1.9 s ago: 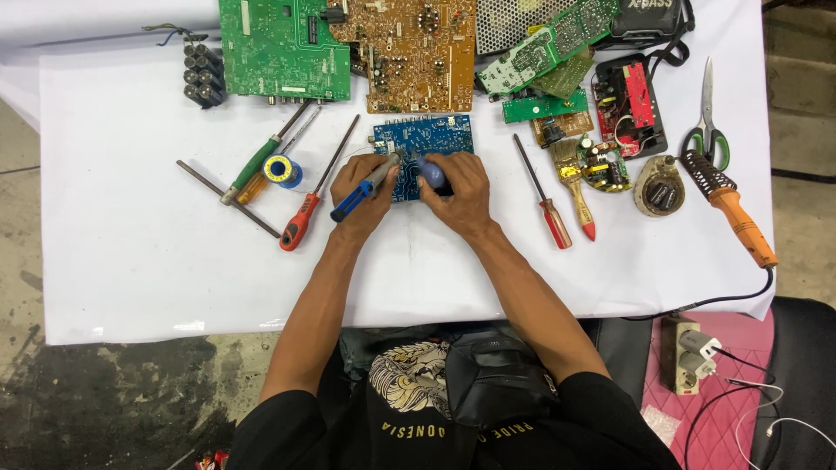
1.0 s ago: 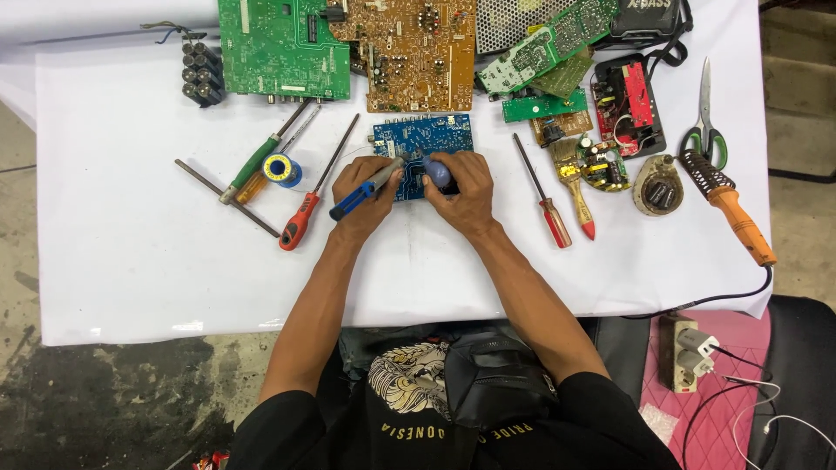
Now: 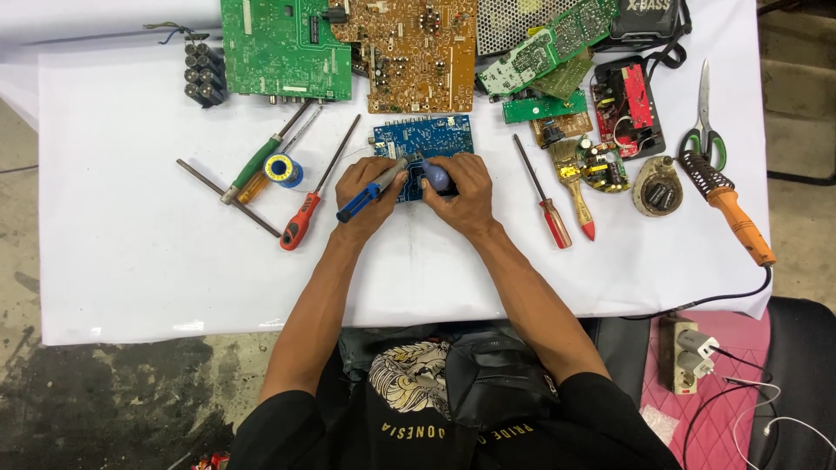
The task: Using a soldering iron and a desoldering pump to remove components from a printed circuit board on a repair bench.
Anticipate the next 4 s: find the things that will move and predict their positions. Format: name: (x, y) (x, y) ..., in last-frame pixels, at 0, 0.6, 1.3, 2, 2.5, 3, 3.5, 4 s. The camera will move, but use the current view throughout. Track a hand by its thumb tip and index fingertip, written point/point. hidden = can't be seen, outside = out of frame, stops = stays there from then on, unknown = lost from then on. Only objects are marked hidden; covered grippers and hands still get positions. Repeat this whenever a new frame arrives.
stubby blue screwdriver: (435, 175) (435, 176) (419, 180) (434, 170) (437, 171) (441, 167) (440, 169) (452, 174)
left hand: (404, 170)/(397, 164) (402, 170)/(394, 162) (390, 160)/(382, 158) (392, 165)/(384, 166) (398, 168)/(390, 164) stops
right hand: (422, 179)/(429, 161) (423, 180)/(430, 162) (410, 188)/(414, 164) (421, 175)/(430, 155) (422, 176)/(431, 158) (428, 170)/(437, 152) (428, 172)/(435, 153) (443, 178)/(449, 161)

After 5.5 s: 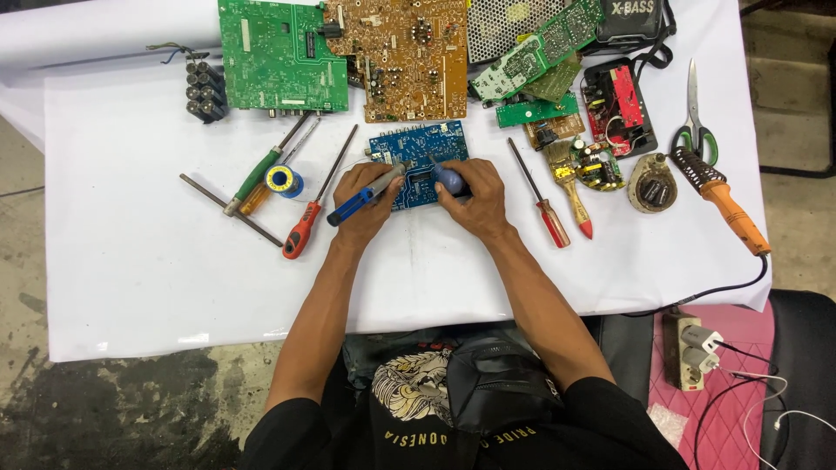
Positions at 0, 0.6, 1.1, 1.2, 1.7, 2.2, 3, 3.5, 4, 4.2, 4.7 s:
blue and silver desoldering pump: (367, 195) (370, 195) (366, 187) (372, 183) (386, 179) (389, 180) (390, 183) (390, 181) (390, 182) (384, 179) (380, 180)
stubby blue screwdriver: (447, 178) (445, 176) (459, 164) (460, 165) (462, 168) (462, 167) (461, 167) (465, 166) (463, 167) (450, 172) (449, 171)
left hand: (403, 176)/(394, 169) (406, 178)/(397, 169) (403, 170)/(394, 164) (409, 167)/(401, 159) (422, 163)/(415, 156) (426, 165)/(418, 157) (426, 166)/(418, 156) (428, 168)/(422, 158) (425, 167)/(418, 158) (418, 163)/(411, 155) (415, 162)/(406, 158)
right hand: (436, 184)/(443, 166) (434, 183)/(442, 163) (448, 169)/(457, 152) (447, 169)/(457, 152) (451, 171)/(459, 154) (449, 170)/(459, 153) (449, 171)/(459, 154) (453, 169)/(461, 154) (452, 171)/(460, 152) (440, 177)/(448, 158) (438, 176)/(445, 156)

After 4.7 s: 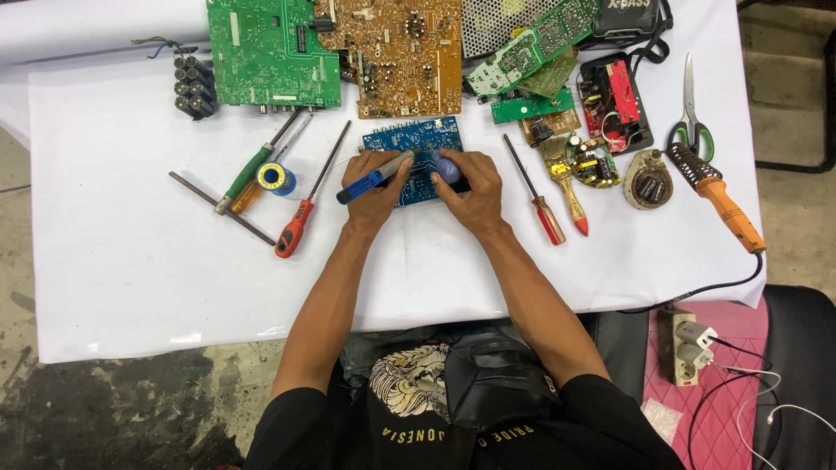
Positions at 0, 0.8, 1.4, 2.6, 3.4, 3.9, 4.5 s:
blue and silver desoldering pump: (375, 178) (372, 180) (346, 178) (360, 183) stops
stubby blue screwdriver: (445, 168) (445, 170) (453, 169) (444, 170) (451, 171) (459, 164) (464, 163)
left hand: (410, 159)/(401, 155) (407, 155)/(395, 157) (387, 158)/(378, 165) (399, 162)/(388, 160) (404, 165)/(392, 161) stops
right hand: (434, 173)/(441, 153) (433, 176)/(441, 156) (445, 171)/(451, 157) (433, 174)/(440, 155) (439, 173)/(445, 158) (448, 166)/(456, 151) (453, 164)/(462, 149)

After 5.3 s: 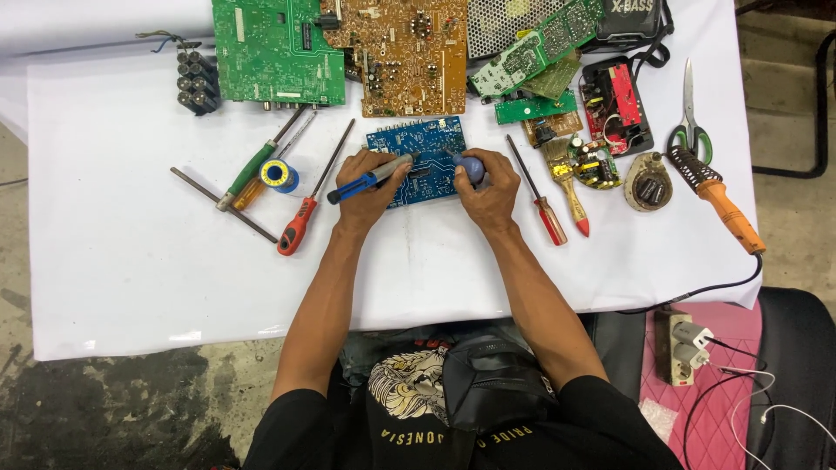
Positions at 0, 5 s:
blue and silver desoldering pump: (370, 179) (373, 222)
stubby blue screwdriver: (469, 167) (490, 169)
left hand: (409, 164)/(397, 160) (221, 428)/outside

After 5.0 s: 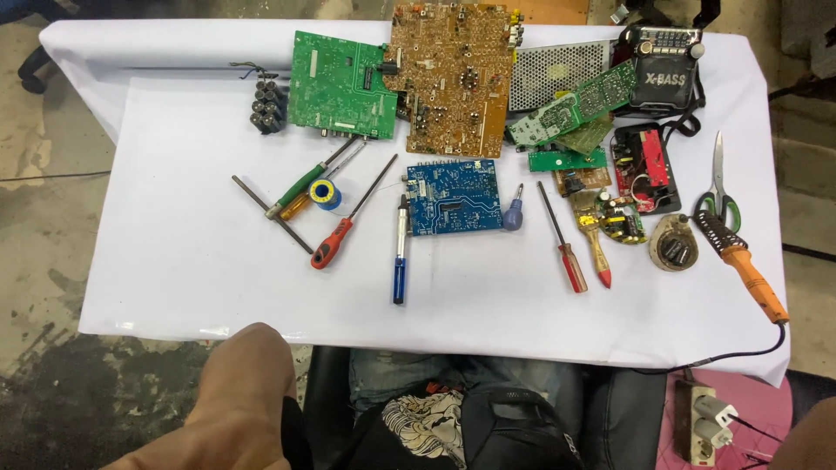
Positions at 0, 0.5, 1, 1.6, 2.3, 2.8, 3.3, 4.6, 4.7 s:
blue and silver desoldering pump: (401, 252) (401, 252) (401, 252) (402, 250) (412, 230) (408, 221) (403, 220) (416, 208) (415, 208)
stubby blue screwdriver: (515, 213) (515, 213) (515, 213) (515, 213) (515, 213) (515, 213) (515, 213) (483, 203) (484, 202)
left hand: (241, 422)/outside (249, 407)/(243, 454) (353, 397)/(311, 364) (414, 275)/(393, 258) (413, 239)/(400, 233) (411, 227)/(400, 216) (404, 223)/(396, 214) (430, 205)/(424, 193) (429, 204)/(423, 194)

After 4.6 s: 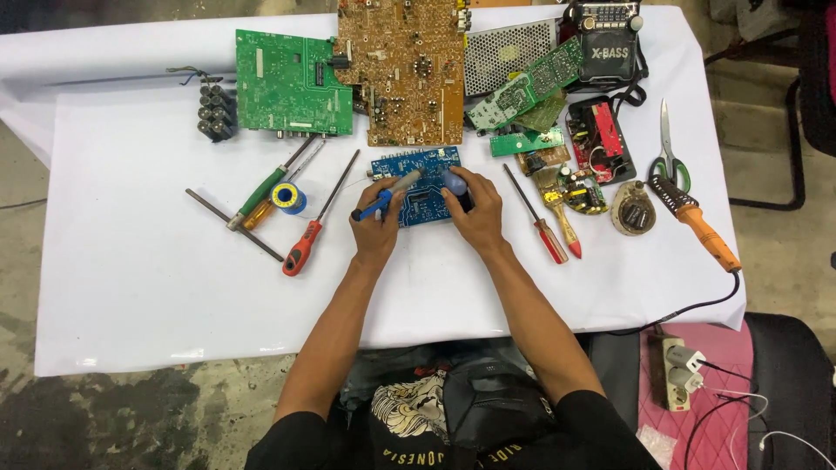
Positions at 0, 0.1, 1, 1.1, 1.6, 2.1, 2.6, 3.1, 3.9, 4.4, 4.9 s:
stubby blue screwdriver: (453, 181) (454, 180) (465, 182) (462, 186) (452, 183) (453, 184) (453, 183) (446, 186) (438, 194) (451, 185) (465, 181)
right hand: (443, 189)/(453, 168) (445, 189)/(454, 168) (456, 184)/(464, 170) (454, 187)/(461, 173) (445, 191)/(453, 172) (444, 192)/(451, 174) (442, 192)/(450, 173) (439, 195)/(447, 174) (430, 205)/(435, 180) (440, 194)/(448, 172) (454, 186)/(463, 171)

